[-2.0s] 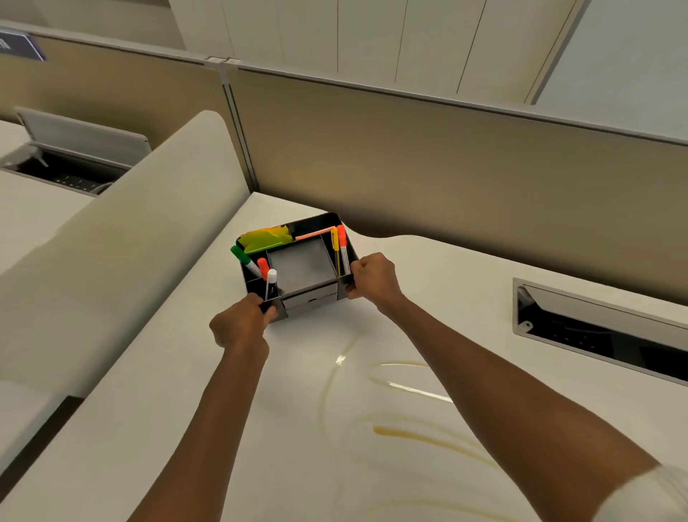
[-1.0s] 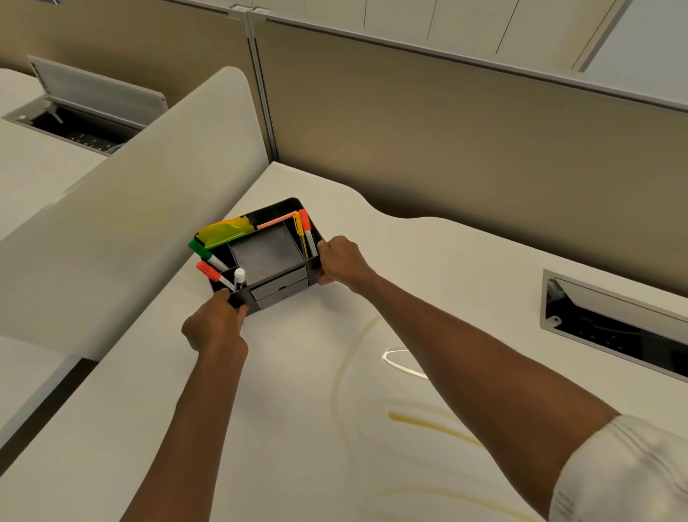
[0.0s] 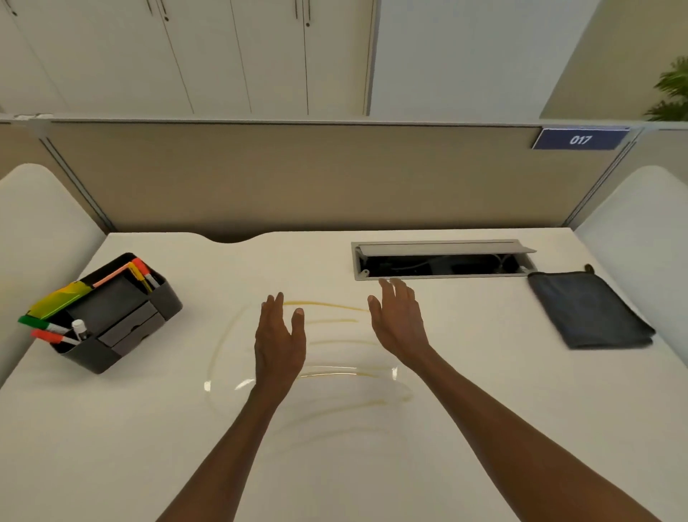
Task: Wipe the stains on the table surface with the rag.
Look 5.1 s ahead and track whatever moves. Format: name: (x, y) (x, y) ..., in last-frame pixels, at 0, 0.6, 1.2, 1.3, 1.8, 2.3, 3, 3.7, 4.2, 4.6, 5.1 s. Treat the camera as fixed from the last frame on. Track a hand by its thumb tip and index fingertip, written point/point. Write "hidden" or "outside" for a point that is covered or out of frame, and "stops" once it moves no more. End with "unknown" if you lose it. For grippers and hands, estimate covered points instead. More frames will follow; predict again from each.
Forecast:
gray folded rag: (587, 309) (587, 309) (572, 314) (571, 315) (500, 334) (447, 347) (446, 346) (468, 343) (473, 343) (462, 340) (415, 324)
left hand: (297, 311)/(279, 294) (427, 318)/(403, 301) (491, 315)/(474, 301) (493, 316)/(479, 304) (502, 321)/(500, 341) (445, 336)/(441, 354) (406, 342)/(398, 352) (215, 330)/(205, 316) (189, 353)/(183, 335) stops
right hand: (375, 298)/(384, 282) (499, 319)/(508, 302) (581, 332)/(574, 334) (580, 327)/(571, 332) (512, 336)/(508, 346) (460, 329)/(459, 323) (415, 341)/(433, 310) (418, 332)/(424, 312) (423, 328)/(430, 306) (412, 323)/(417, 306) (365, 305)/(371, 289)

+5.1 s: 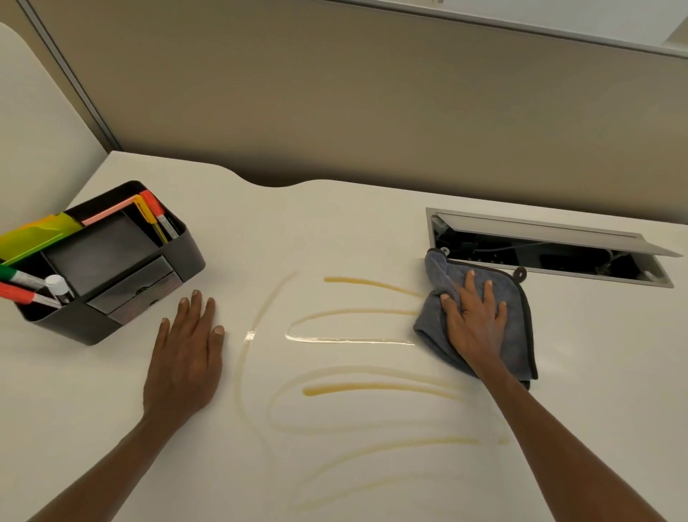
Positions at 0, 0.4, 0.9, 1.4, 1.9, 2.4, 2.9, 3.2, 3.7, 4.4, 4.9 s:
gray folded rag: (477, 319) (405, 291) (332, 280) (266, 331) (252, 394) (277, 488) (388, 521) (454, 518) (508, 490) (469, 370) (355, 350)
left hand: (215, 330)/(206, 302) (214, 330)/(206, 300) (212, 330)/(204, 299) (184, 349)/(171, 312) (136, 417)/(123, 378) (155, 450)/(142, 408) (207, 427)/(194, 379) (200, 406)/(176, 362) (202, 382)/(166, 344) (205, 382)/(170, 345) (197, 385)/(170, 343)
right hand: (446, 297)/(454, 276) (374, 271)/(380, 251) (293, 271)/(297, 247) (212, 349)/(221, 303) (196, 418)/(199, 369) (218, 516)/(221, 453) outside/(334, 470) (402, 514)/(400, 457) (458, 474)/(457, 423) (424, 354)/(428, 319) (310, 342)/(312, 309)

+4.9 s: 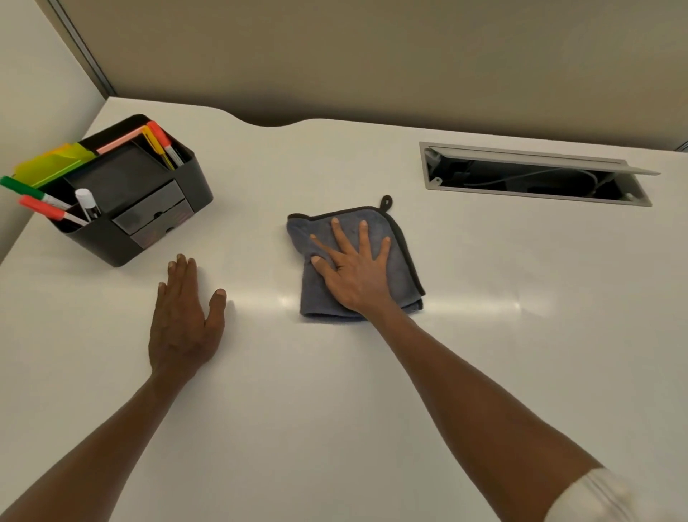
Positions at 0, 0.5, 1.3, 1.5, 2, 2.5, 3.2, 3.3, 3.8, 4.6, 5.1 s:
gray folded rag: (357, 264) (339, 328) (472, 360) (443, 388) (307, 372) (247, 310) (246, 278) (245, 299) (292, 407) (514, 425) (504, 331)
left hand: (218, 293)/(189, 261) (216, 293)/(187, 261) (203, 298)/(185, 266) (187, 313)/(177, 277) (150, 327)/(139, 294) (142, 325)/(135, 291) (139, 325)/(137, 291) (138, 328)/(138, 292) (165, 337)/(141, 302) (279, 358)/(244, 310) (270, 307)/(236, 266)
right hand: (315, 256)/(316, 229) (298, 338)/(294, 299) (428, 347)/(436, 309) (386, 383)/(406, 332) (242, 392)/(265, 329) (190, 313)/(206, 272) (198, 274)/(210, 240) (197, 298)/(208, 260) (241, 415)/(245, 367) (465, 411)/(469, 367) (453, 326)/(465, 284)

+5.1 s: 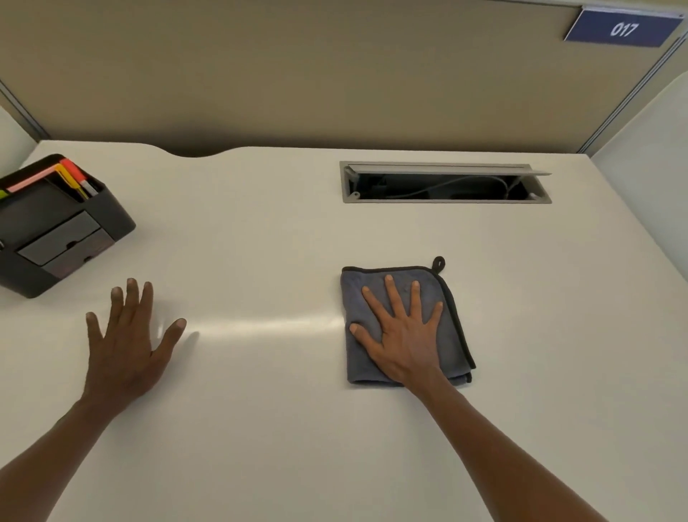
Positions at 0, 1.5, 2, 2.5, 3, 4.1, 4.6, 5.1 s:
gray folded rag: (404, 325) (284, 242) (178, 295) (286, 313) (313, 292) (306, 176) (267, 172) (197, 195)
left hand: (177, 322)/(147, 286) (92, 309)/(84, 281) (81, 307)/(76, 280) (86, 310)/(78, 286) (114, 275)/(114, 250) (120, 264)/(120, 238) stops
right hand: (356, 325)/(370, 285) (236, 238)/(263, 210) (120, 306)/(136, 268) (244, 320)/(248, 284) (273, 286)/(289, 254) (273, 172)/(282, 153) (225, 169)/(243, 146) (156, 202)/(158, 175)

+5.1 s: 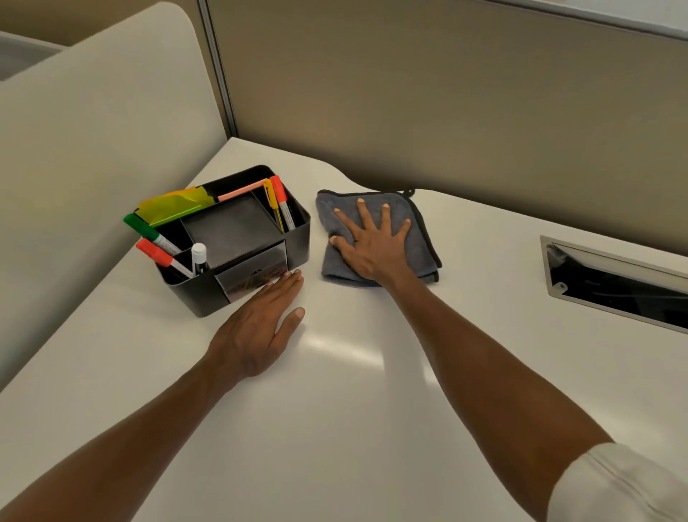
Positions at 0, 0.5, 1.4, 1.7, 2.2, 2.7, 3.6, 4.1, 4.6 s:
gray folded rag: (376, 238) (359, 310) (513, 345) (422, 323) (322, 347) (377, 404) (368, 449) (288, 475) outside
left hand: (299, 309)/(297, 273) (296, 312)/(294, 273) (293, 312)/(292, 277) (240, 344)/(247, 307) (212, 387)/(215, 343) (218, 460)/(212, 403) outside/(208, 452) outside/(179, 458) outside/(390, 499)
right hand: (334, 236)/(341, 205) (312, 314)/(324, 274) (471, 324)/(496, 295) (373, 315)/(393, 282) (251, 377)/(267, 323) (324, 451)/(327, 390) (291, 499)/(324, 423) outside/(228, 469) outside

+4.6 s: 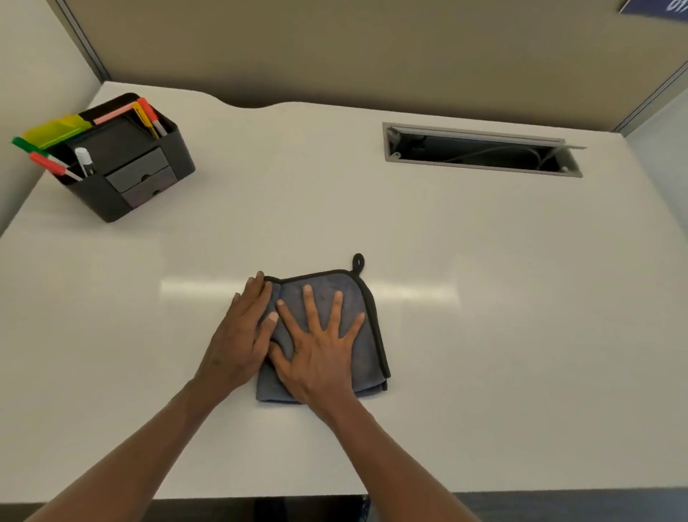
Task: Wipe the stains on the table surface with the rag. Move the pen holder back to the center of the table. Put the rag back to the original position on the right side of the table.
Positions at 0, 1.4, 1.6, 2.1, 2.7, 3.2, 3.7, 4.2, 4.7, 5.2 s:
black pen holder with markers: (113, 157) (113, 157) (113, 157) (113, 157) (123, 149) (257, 112) (328, 113) (347, 115) stops
gray folded rag: (324, 337) (348, 287) stops
left hand: (272, 316)/(266, 281) (256, 276)/(232, 255) (169, 228)/(173, 226) (34, 178)/(52, 195) (68, 171)/(83, 187) (203, 114)/(208, 136) (281, 104)/(281, 125) (302, 107)/(301, 124) (304, 102)/(301, 131) (290, 200)/(273, 195)
right hand: (272, 339)/(286, 299) (274, 237)/(301, 216) (227, 175)/(246, 173) (173, 115)/(186, 131) (189, 132)/(190, 133) (315, 121)/(317, 123) (377, 128)/(370, 140) (394, 134)/(388, 146) (393, 122)/(388, 142) (382, 213)/(406, 218)

